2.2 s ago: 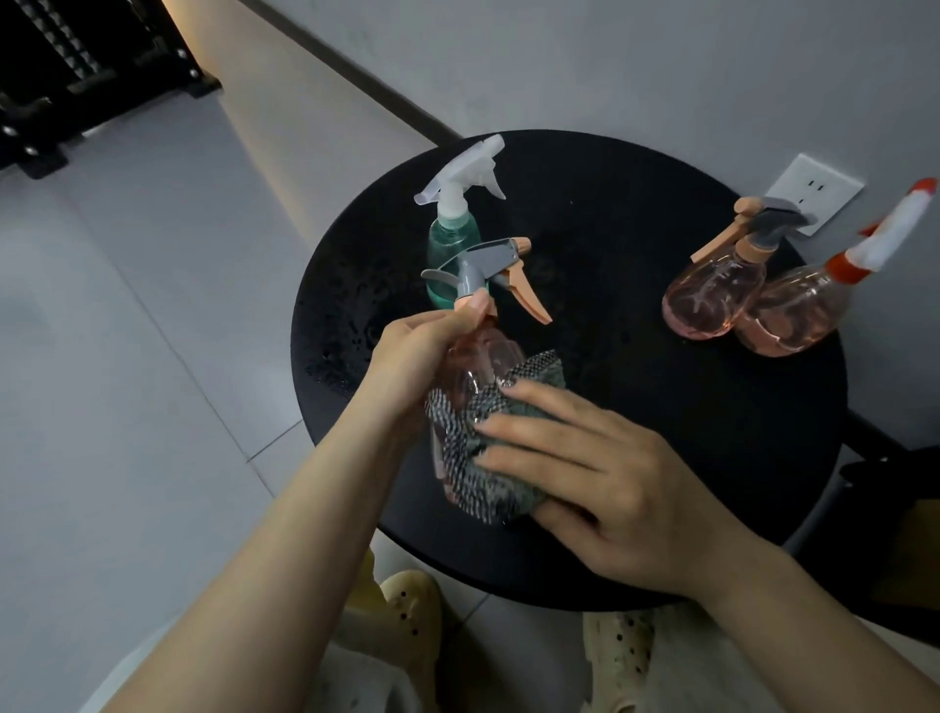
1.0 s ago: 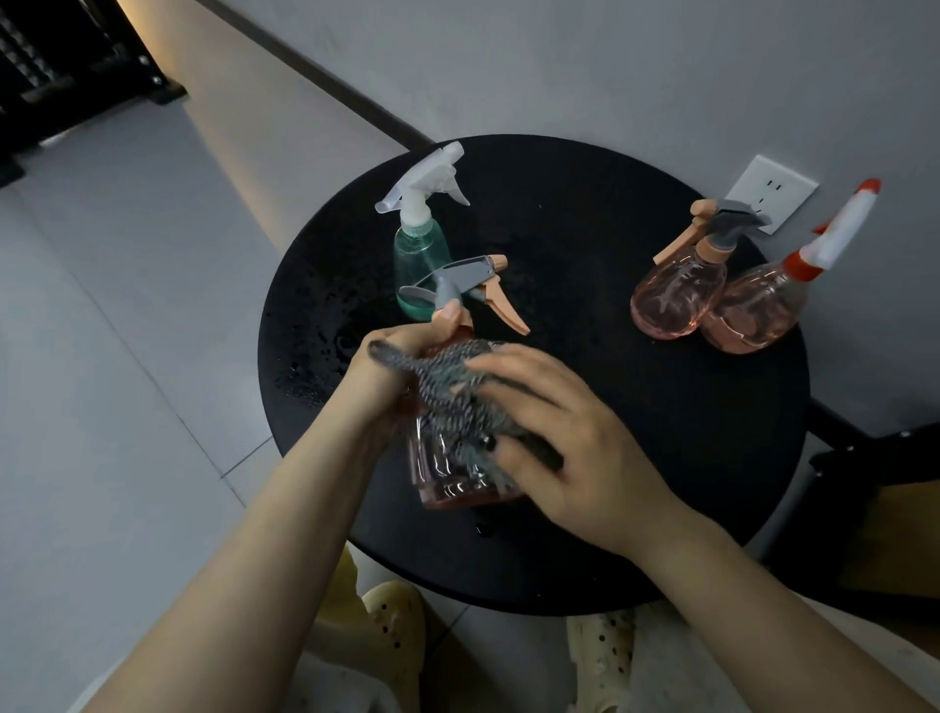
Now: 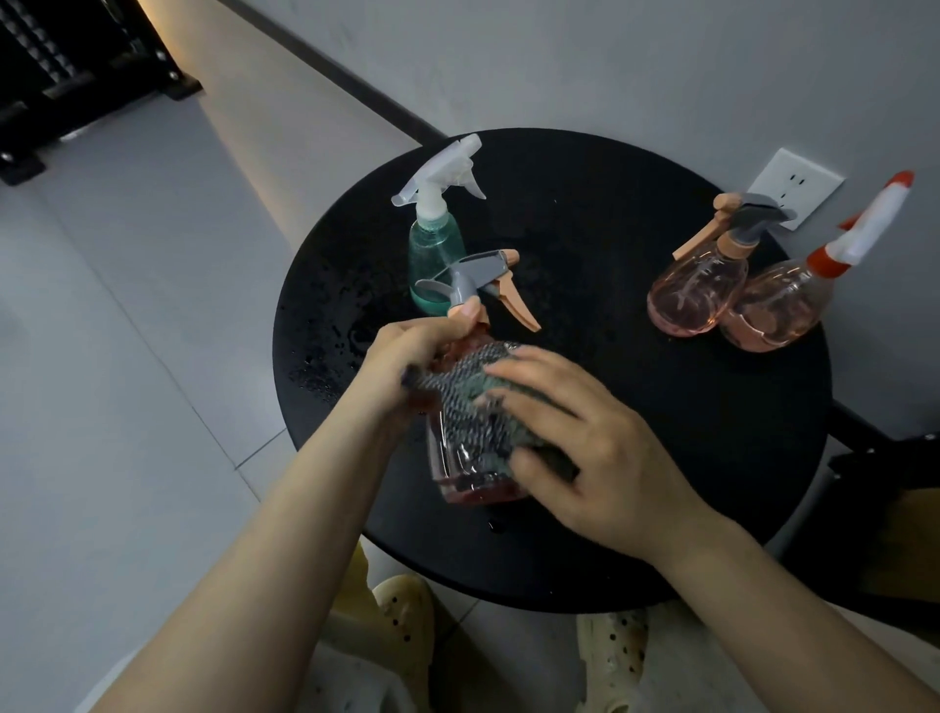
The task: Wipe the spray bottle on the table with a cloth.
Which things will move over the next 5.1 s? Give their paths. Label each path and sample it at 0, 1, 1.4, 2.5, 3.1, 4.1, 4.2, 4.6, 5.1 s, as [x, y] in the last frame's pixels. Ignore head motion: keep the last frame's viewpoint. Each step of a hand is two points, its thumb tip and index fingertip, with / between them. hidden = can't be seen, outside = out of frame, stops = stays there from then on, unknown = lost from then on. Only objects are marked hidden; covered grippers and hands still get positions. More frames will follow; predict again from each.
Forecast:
pink spray bottle with grey and peach trigger: [476, 391] [489, 414] [449, 378] [465, 391] [492, 417] [477, 390] [462, 375] [469, 384] [466, 386]
grey-green cloth with checkered trim: [477, 404] [520, 395] [480, 413] [472, 451] [488, 443] [492, 422] [481, 426] stops
left hand: [485, 303]/[481, 339] [494, 333]/[484, 361] [464, 295]/[468, 318] [491, 316]/[490, 348] [519, 337]/[516, 354] [483, 310]/[487, 339] [467, 301]/[474, 330] [476, 305]/[481, 343] [464, 300]/[475, 332]
right hand: [505, 431]/[484, 382] [530, 395]/[502, 355] [507, 440]/[482, 382] [476, 523]/[438, 492] [489, 454]/[468, 406] [500, 451]/[471, 391] [490, 487]/[454, 438] [495, 469]/[460, 413] [500, 466]/[469, 402]

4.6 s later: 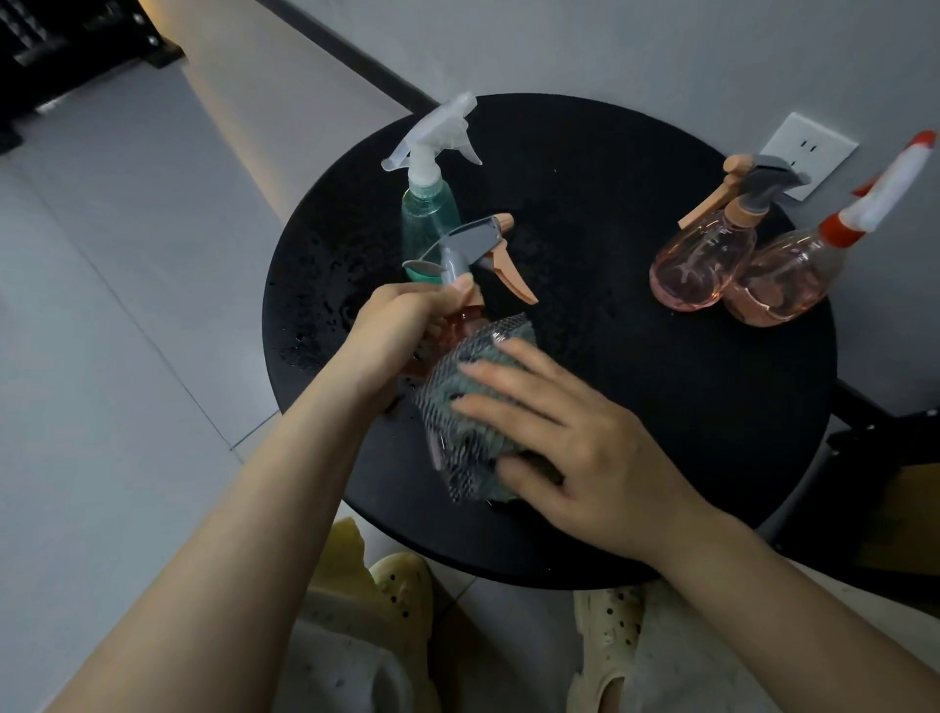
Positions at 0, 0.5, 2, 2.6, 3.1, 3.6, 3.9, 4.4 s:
pink spray bottle with grey and peach trigger: [464, 359] [461, 361] [484, 369] [436, 348] [477, 391] [465, 380] [482, 394] [461, 372]
grey-green cloth with checkered trim: [476, 407] [476, 404] [551, 367] [465, 409] [504, 384] [470, 432] [494, 405] [476, 424]
left hand: [471, 275]/[476, 315] [459, 269]/[470, 304] [494, 288]/[496, 311] [436, 271]/[448, 294] [498, 306]/[500, 342] [481, 302]/[490, 324] [494, 309]/[501, 331] [469, 293]/[479, 319]
right hand: [492, 445]/[455, 387] [497, 442]/[464, 376] [541, 357]/[513, 350] [489, 452]/[461, 395] [515, 385]/[493, 341] [473, 498]/[432, 462] [504, 411]/[485, 354] [474, 495]/[436, 454]

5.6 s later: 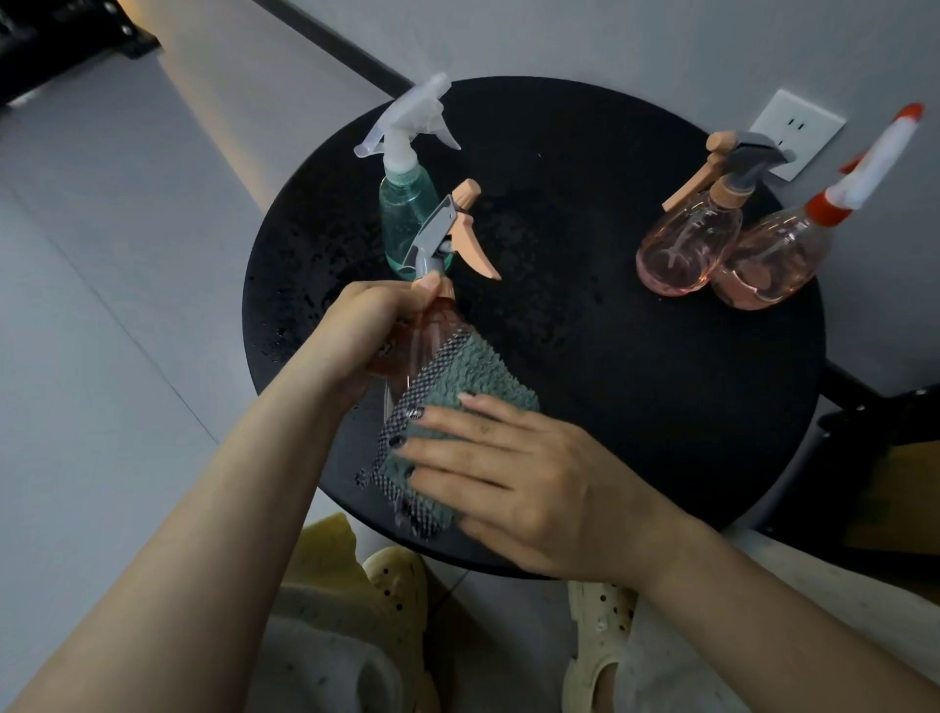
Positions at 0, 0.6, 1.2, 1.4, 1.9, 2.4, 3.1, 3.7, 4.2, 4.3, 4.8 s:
pink spray bottle with grey and peach trigger: [438, 360] [444, 371] [446, 375] [451, 381] [436, 352] [448, 339] [467, 368] [446, 364] [444, 369] [435, 359] [470, 392]
grey-green cloth with checkered trim: [455, 423] [452, 407] [472, 390] [478, 381] [455, 404] [525, 393] [504, 343] [454, 400] [450, 402] [445, 410] [474, 392]
left hand: [444, 276]/[451, 314] [457, 286]/[467, 313] [460, 283]/[469, 318] [465, 290]/[479, 318] [434, 266]/[451, 300] [426, 250]/[453, 281] [474, 284]/[472, 299] [456, 276]/[459, 301] [453, 281]/[456, 307] [441, 274]/[446, 305] [485, 303]/[492, 318]
right hand: [450, 490]/[414, 459] [459, 452]/[429, 396] [480, 393]/[460, 334] [486, 386]/[468, 332] [459, 470]/[416, 424] [521, 346]/[476, 344] [504, 352]/[481, 313] [478, 441]/[441, 388] [466, 443]/[434, 384] [454, 474]/[415, 430] [492, 396]/[476, 343]

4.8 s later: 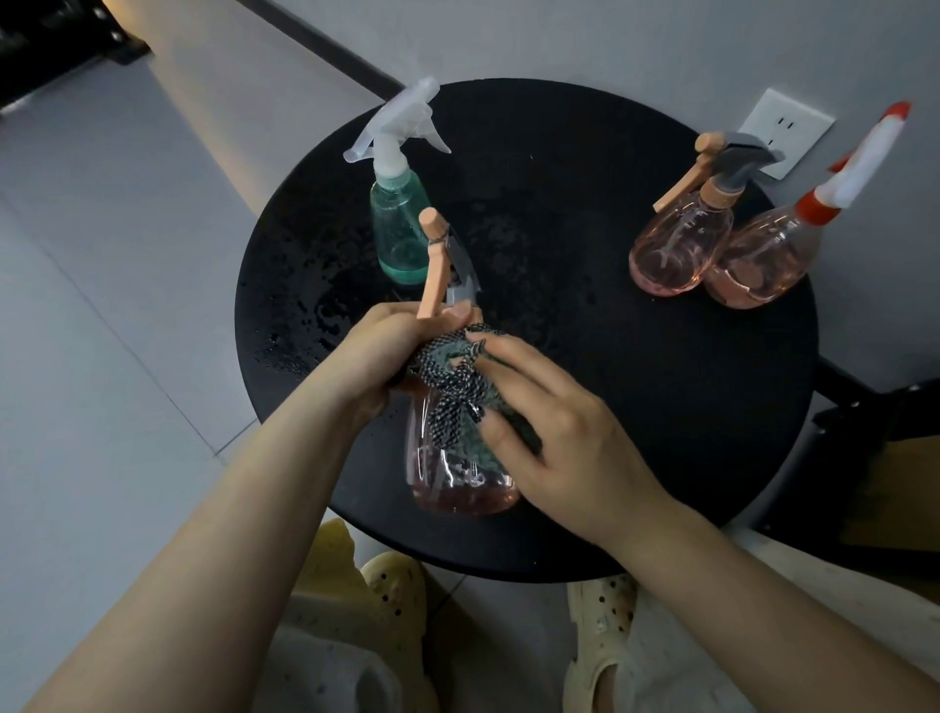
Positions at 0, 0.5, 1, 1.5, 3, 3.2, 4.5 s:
pink spray bottle with grey and peach trigger: [463, 397] [439, 378] [453, 390] [426, 367] [440, 357] [421, 341] [477, 379]
grey-green cloth with checkered trim: [466, 397] [447, 433] [463, 393] [439, 428] [463, 372] [443, 398] [490, 365]
left hand: [477, 307]/[484, 322] [445, 291]/[455, 312] [462, 301]/[471, 320] [422, 275]/[433, 294] [447, 278]/[446, 293] [428, 261]/[421, 283] [476, 296]/[473, 308]
right hand: [483, 402]/[468, 348] [442, 504]/[404, 462] [479, 403]/[461, 343] [445, 503]/[402, 462] [482, 399]/[458, 336] [466, 455]/[429, 403] [502, 370]/[486, 318]

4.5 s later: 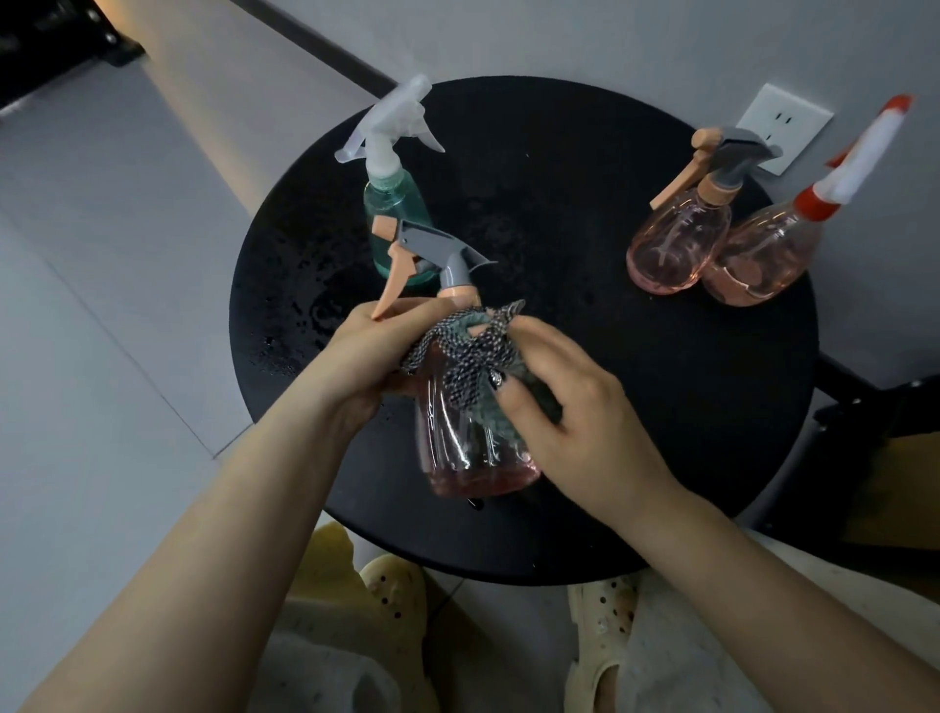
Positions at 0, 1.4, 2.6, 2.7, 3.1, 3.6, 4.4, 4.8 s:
pink spray bottle with grey and peach trigger: [470, 382] [505, 300] [769, 319] [775, 322] [782, 323] stops
grey-green cloth with checkered trim: [485, 368] [581, 393] [843, 351] [845, 352] [825, 368] [660, 349] [488, 321] [514, 294]
green spray bottle with white trigger: [392, 198] [392, 198] [392, 198] [392, 198] [392, 198] [392, 198] [396, 209] [415, 256]
left hand: [470, 296]/[468, 309] [518, 248]/[518, 239] [845, 305]/[824, 275] [850, 309]/[829, 279] [847, 322]/[842, 286] [574, 284]/[555, 256] [405, 165]/[390, 170] [420, 183]/[413, 212]
right hand: [496, 372]/[480, 319] [576, 338]/[541, 342] [852, 361]/[839, 318] [857, 363]/[842, 321] [832, 369]/[821, 333] [669, 351]/[657, 329] [492, 322]/[479, 293] [520, 301]/[508, 268]

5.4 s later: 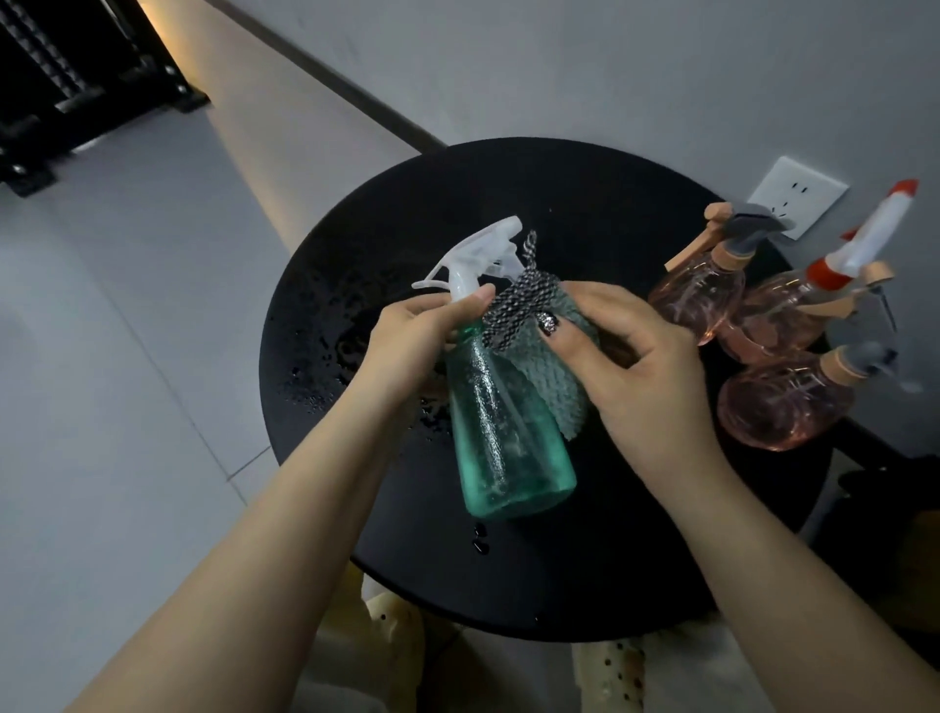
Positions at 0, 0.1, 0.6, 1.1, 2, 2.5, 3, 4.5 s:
grey-green cloth with checkered trim: [540, 344] [523, 352] [448, 415] [467, 392] [450, 448] [526, 378] [463, 421] [462, 461]
green spray bottle with white trigger: [496, 394] [504, 393] [451, 382] [480, 406] [459, 399] [477, 395] [470, 404] [468, 408]
left hand: [499, 293]/[485, 323] [501, 288]/[490, 315] [459, 278]/[440, 309] [485, 293]/[474, 323] [490, 300]/[486, 332] [482, 297]/[474, 320] [498, 307]/[483, 331] [489, 303]/[476, 330]
right hand: [545, 319]/[541, 279] [524, 343]/[518, 294] [454, 479]/[419, 447] [484, 413]/[457, 350] [463, 512]/[421, 480] [518, 383]/[489, 382] [464, 492]/[430, 452] [463, 515]/[430, 492]

